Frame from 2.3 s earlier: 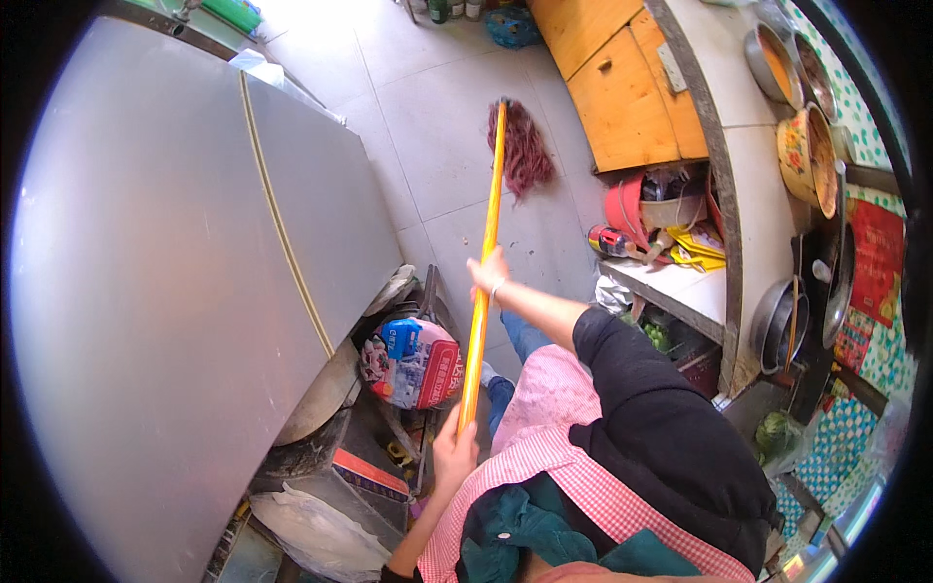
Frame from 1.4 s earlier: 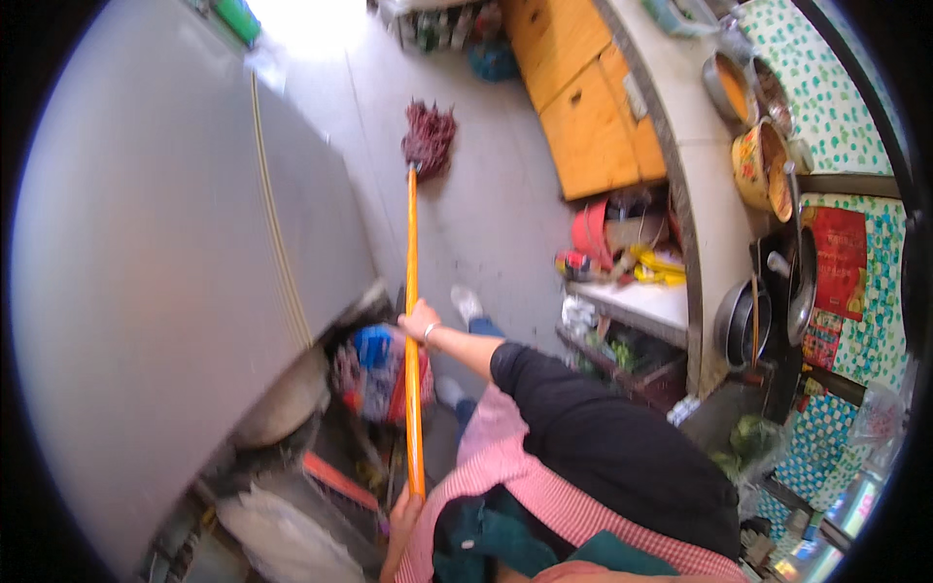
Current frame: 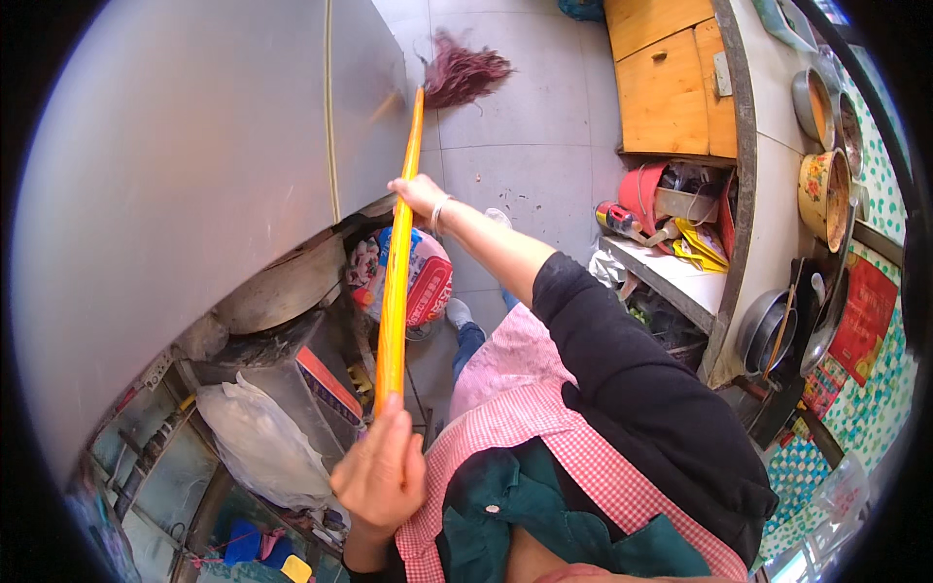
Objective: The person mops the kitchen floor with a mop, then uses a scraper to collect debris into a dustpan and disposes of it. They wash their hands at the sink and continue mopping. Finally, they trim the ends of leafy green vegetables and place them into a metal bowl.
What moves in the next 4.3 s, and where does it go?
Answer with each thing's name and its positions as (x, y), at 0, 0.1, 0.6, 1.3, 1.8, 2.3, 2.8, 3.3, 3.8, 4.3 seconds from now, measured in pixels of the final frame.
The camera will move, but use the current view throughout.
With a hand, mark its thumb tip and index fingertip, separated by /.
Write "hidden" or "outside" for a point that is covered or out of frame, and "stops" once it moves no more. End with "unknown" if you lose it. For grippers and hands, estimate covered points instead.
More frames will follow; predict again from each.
string mop with yellow handle: (402, 219) (403, 251) (445, 397) (442, 340) (533, 259) (554, 315) (523, 397) (492, 437) (550, 347) (540, 330)
left hand: (403, 431)/(389, 400) (414, 465)/(403, 450) (388, 552)/(388, 548) (396, 504)/(390, 480) (507, 387)/(498, 354) (488, 454)/(491, 425) (447, 539)/(447, 514) (421, 568)/(415, 553) (525, 454)/(521, 436) (524, 437)/(531, 430)
right hand: (389, 181)/(397, 188) (389, 214)/(396, 222) (437, 334)/(436, 345) (415, 328)/(427, 321) (507, 244)/(509, 244) (532, 293)/(548, 287) (500, 384)/(512, 375) (468, 440)/(482, 431) (525, 334)/(542, 323) (523, 292)/(539, 284)

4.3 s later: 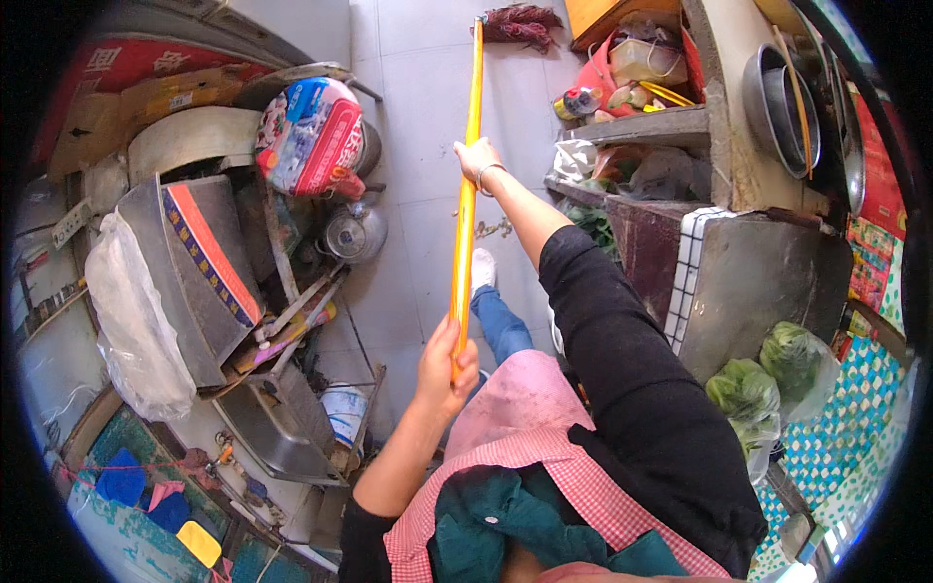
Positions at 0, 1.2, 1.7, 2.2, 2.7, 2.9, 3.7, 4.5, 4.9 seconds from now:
string mop with yellow handle: (469, 168) (440, 357) (417, 255) (415, 373) (437, 402) (427, 356) (480, 145) (486, 334) (446, 411)
left hand: (450, 322)/(463, 313) (428, 507)/(431, 492) (423, 409)/(440, 397) (432, 545)/(441, 535) (430, 579)/(435, 568) (427, 532)/(434, 513) (479, 286)/(458, 242) (439, 504)/(423, 469) (400, 559)/(386, 534)
right hand: (453, 146)/(477, 146) (430, 367)/(445, 365) (407, 230)/(428, 224) (411, 391)/(426, 378) (425, 448)/(437, 436) (417, 362)/(428, 356) (475, 147)/(479, 155) (483, 316)/(498, 305) (436, 402)/(446, 396)

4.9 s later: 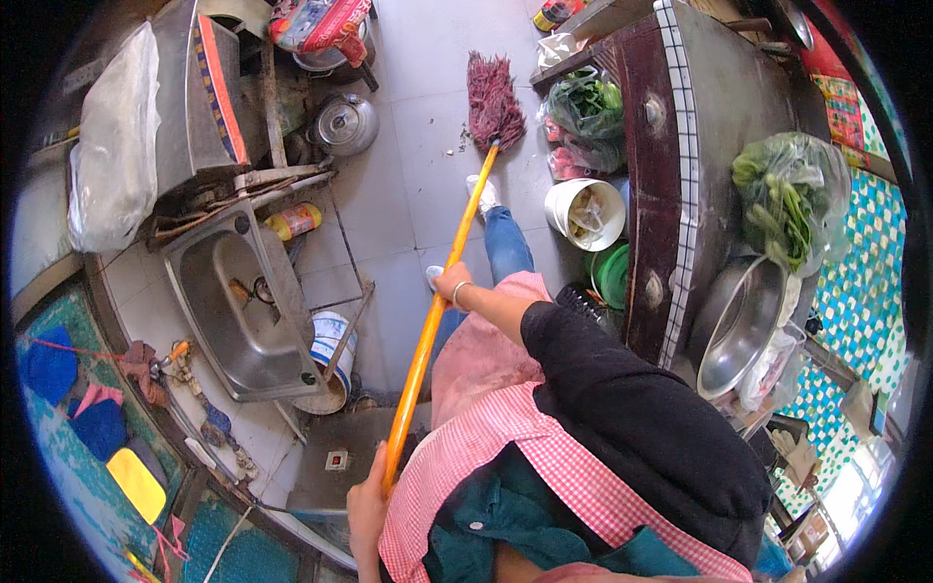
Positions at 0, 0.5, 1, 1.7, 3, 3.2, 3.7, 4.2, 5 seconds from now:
string mop with yellow handle: (450, 265) (442, 295) (484, 208) (498, 246) (491, 248) (499, 246) (480, 311) (428, 332) (470, 348)
left hand: (398, 487)/(376, 445) (391, 520)/(370, 492) (448, 395)/(444, 372) (438, 446)/(426, 419) (434, 434)/(422, 408) (443, 435)/(434, 406) (373, 497)/(360, 466) (323, 555)/(302, 531) (362, 508)/(347, 478)
right hand: (435, 279)/(446, 275) (422, 311)/(439, 303) (469, 213)/(484, 206) (472, 265)/(488, 259) (467, 248)/(473, 247) (474, 247)/(479, 249) (443, 318)/(443, 325) (386, 347)/(387, 356) (433, 330)/(425, 343)

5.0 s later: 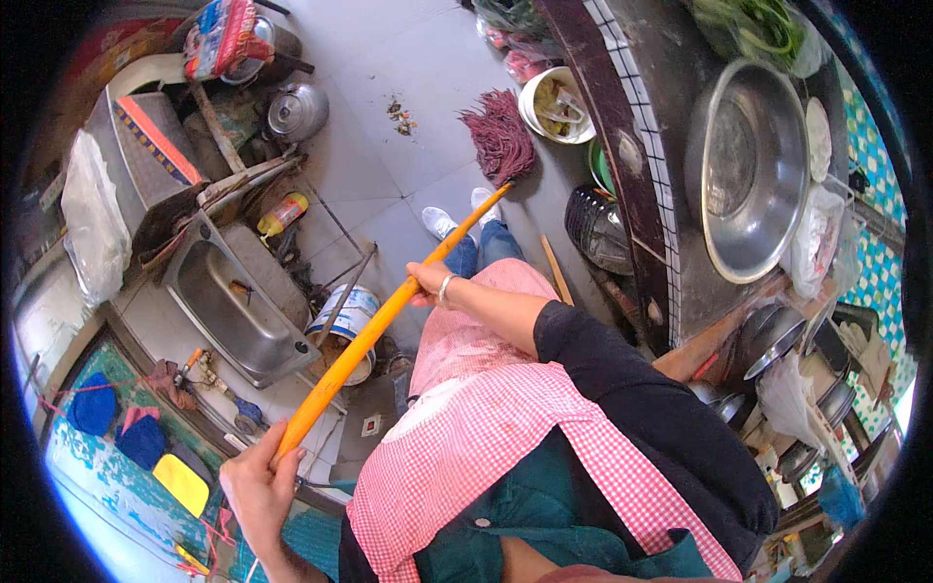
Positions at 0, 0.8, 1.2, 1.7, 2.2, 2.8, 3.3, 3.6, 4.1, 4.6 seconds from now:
string mop with yellow handle: (423, 274) (334, 265) (406, 158) (390, 57) (413, 172) (427, 240) (333, 260) (289, 253) (192, 181) (184, 212)
left hand: (297, 455)/(277, 424) (270, 532)/(246, 516) (349, 355)/(326, 334) (369, 168)/(387, 163) (438, 387)/(455, 378) (482, 499)/(474, 484) outside/(383, 577) (262, 530)/(250, 529) (74, 334)/(65, 342) (126, 331)/(126, 349)
right hand: (406, 268)/(404, 284) (310, 278)/(320, 291) (381, 154)/(390, 158) (355, 43)/(377, 52) (392, 176)/(410, 166) (410, 281)/(425, 277) (311, 302)/(333, 308) (275, 251)/(295, 263) (363, 22)/(366, 23) unknown

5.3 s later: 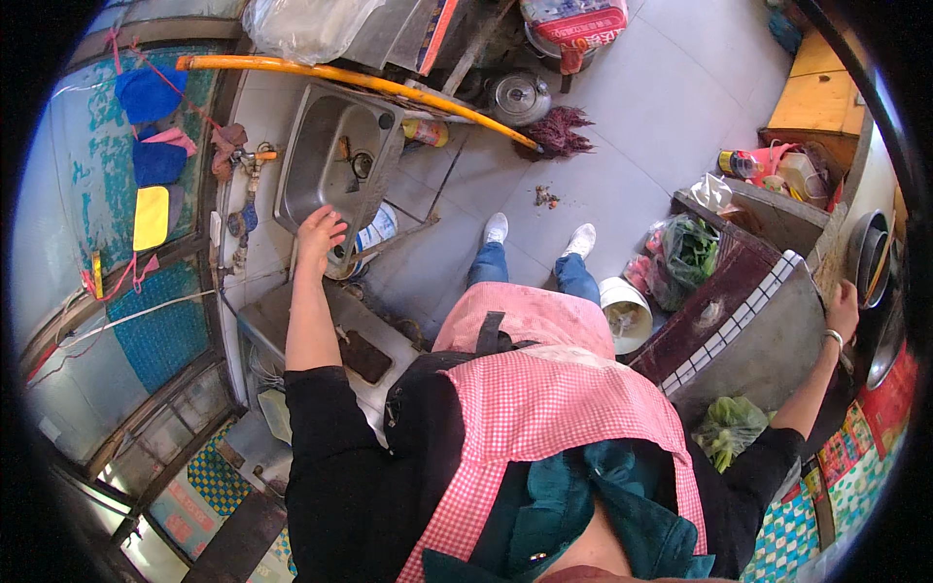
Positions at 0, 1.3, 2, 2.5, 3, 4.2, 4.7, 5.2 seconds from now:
metal scraper with wooden handle: (831, 291) (320, 150) (463, 195) (555, 225) (616, 218) (516, 219) (382, 289) (446, 261)
small pile of food scraps: (545, 197) (545, 197) (545, 197) (545, 197) (545, 197) (510, 233) (373, 298) (543, 200)
left hand: (333, 213)/(329, 207) (353, 179)/(352, 174) (338, 180)/(335, 179) (329, 222)/(320, 208) (527, 218)/(531, 190) (509, 233)/(505, 216) (371, 301)/(363, 292) (343, 283)/(332, 278)
right hand: (839, 285)/(844, 280) (379, 172)/(362, 151) (508, 231)/(514, 228) (576, 251)/(584, 253) (628, 235)/(632, 235) (532, 240)/(533, 236) (396, 300)/(395, 296) (466, 274)/(469, 272)

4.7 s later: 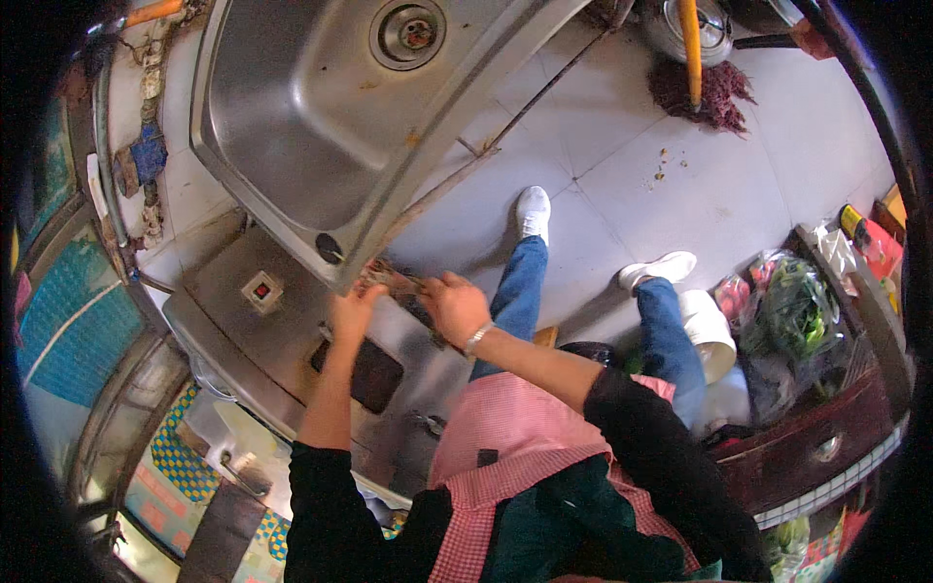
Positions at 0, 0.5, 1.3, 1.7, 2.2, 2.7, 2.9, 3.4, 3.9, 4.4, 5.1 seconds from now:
metal scraper with wooden handle: (404, 286) (520, 248) (721, 188) (794, 179) (694, 166) (670, 162) (699, 169) (720, 179) (697, 176) (696, 190) (677, 153)
small pile of food scraps: (380, 277) (659, 165) (659, 165) (659, 165) (686, 164) (679, 169) stops
left hand: (377, 289)/(364, 271) (329, 238)/(311, 227) (627, 212)/(629, 187) (600, 185)/(603, 155) (652, 177)/(667, 151) (634, 182)/(641, 148) (642, 178)/(647, 146) (654, 177)/(673, 147) (646, 195)/(657, 160) (633, 185)/(645, 154) (636, 189)/(643, 147)
right hand: (426, 300)/(423, 291) (549, 267)/(550, 260) (743, 204)/(740, 199) (810, 190)/(809, 184) (721, 168)/(717, 164) (690, 158)/(689, 156) (720, 179)/(716, 175) (736, 194)/(734, 190) (716, 190)/(712, 187) (710, 204)/(708, 201) (698, 146)/(698, 146)

